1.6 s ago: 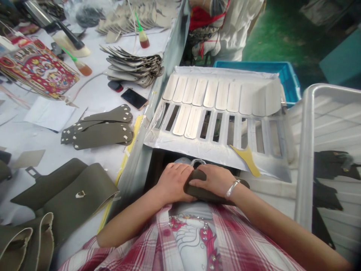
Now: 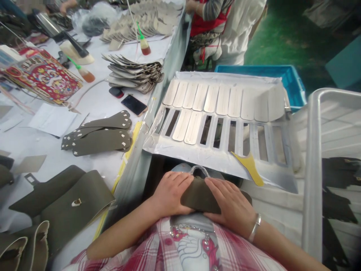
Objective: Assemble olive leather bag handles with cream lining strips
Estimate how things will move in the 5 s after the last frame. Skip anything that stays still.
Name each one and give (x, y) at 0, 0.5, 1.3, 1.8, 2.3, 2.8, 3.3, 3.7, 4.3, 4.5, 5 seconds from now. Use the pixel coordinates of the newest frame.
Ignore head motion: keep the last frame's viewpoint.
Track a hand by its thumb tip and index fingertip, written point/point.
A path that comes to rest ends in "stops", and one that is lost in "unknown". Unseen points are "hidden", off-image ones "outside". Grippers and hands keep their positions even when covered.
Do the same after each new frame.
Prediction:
olive leather bag with base panel: (205, 195) (205, 195) (201, 198) (197, 197) (200, 200) (199, 196) (197, 196) (198, 197) (209, 200) (211, 202) (211, 202)
left hand: (193, 209)/(195, 179) (193, 210)/(195, 181) (160, 192)/(162, 180) (162, 192)/(165, 178) (164, 196)/(166, 177) (164, 192)/(167, 176) (165, 191)/(168, 176) (169, 197)/(167, 173) (247, 226)/(252, 195) stops
right hand: (207, 211)/(204, 183) (206, 212)/(196, 195) (188, 221)/(178, 200) (176, 216)/(170, 199) (169, 205)/(168, 179) (168, 201)/(172, 173) (165, 202)/(166, 176) (206, 212)/(208, 182) (259, 210)/(249, 196) (271, 203)/(263, 206) (254, 213)/(262, 229)

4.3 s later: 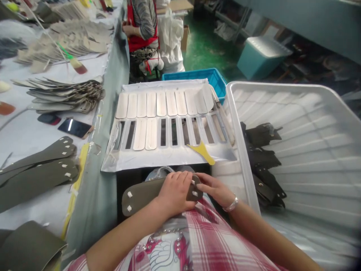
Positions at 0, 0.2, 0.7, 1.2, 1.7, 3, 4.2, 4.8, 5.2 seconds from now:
olive leather bag with base panel: (162, 193) (164, 194) (165, 195) (163, 194) (156, 198) (160, 202) (164, 201) (164, 205) (162, 205)
left hand: (196, 201)/(194, 175) (195, 201)/(195, 175) (195, 202)/(194, 175) (157, 217)/(159, 195) (132, 224)/(136, 205) (144, 227)/(138, 202) (121, 203)/(123, 189) (122, 225)/(119, 194) (123, 230)/(117, 194)
right hand: (197, 184)/(193, 176) (204, 176)/(204, 180) (198, 189)/(207, 198) (175, 209)/(167, 196) (181, 210)/(171, 197) (176, 222)/(169, 197) (196, 188)/(190, 177) unknown

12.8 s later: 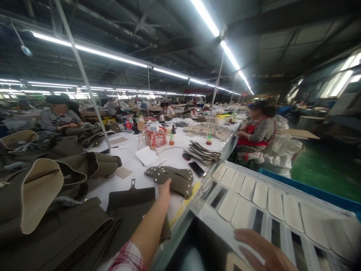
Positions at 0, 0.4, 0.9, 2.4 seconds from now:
stack of olive leather panels: (172, 179) (177, 175) (179, 170) hidden
left hand: (170, 178)/(169, 178) (170, 174)/(167, 173) (173, 164)/(169, 165) unknown
right hand: (244, 248)/(233, 237) (187, 162)/(186, 162) (177, 162)/(180, 165) (213, 140)/(212, 142)

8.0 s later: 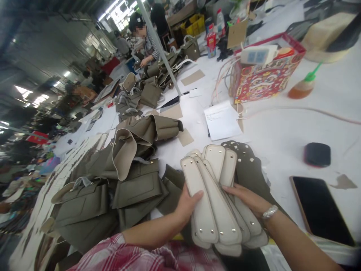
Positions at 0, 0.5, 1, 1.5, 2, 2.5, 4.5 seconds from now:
stack of cream studded panels: (217, 199) (202, 196) (202, 198) (190, 211) (181, 211) (183, 217) (183, 200)
left hand: (202, 191)/(194, 179) (193, 192)/(185, 183) (191, 192)/(178, 176) (189, 198)/(184, 181) (168, 193)/(164, 175) (179, 195)/(178, 183) (177, 181)/(170, 170)
right hand: (223, 187)/(216, 183) (210, 178)/(218, 177) (214, 177)/(212, 182) (213, 210)/(215, 202) (185, 209)/(195, 197) (198, 194)/(201, 196) (180, 177)/(183, 171)

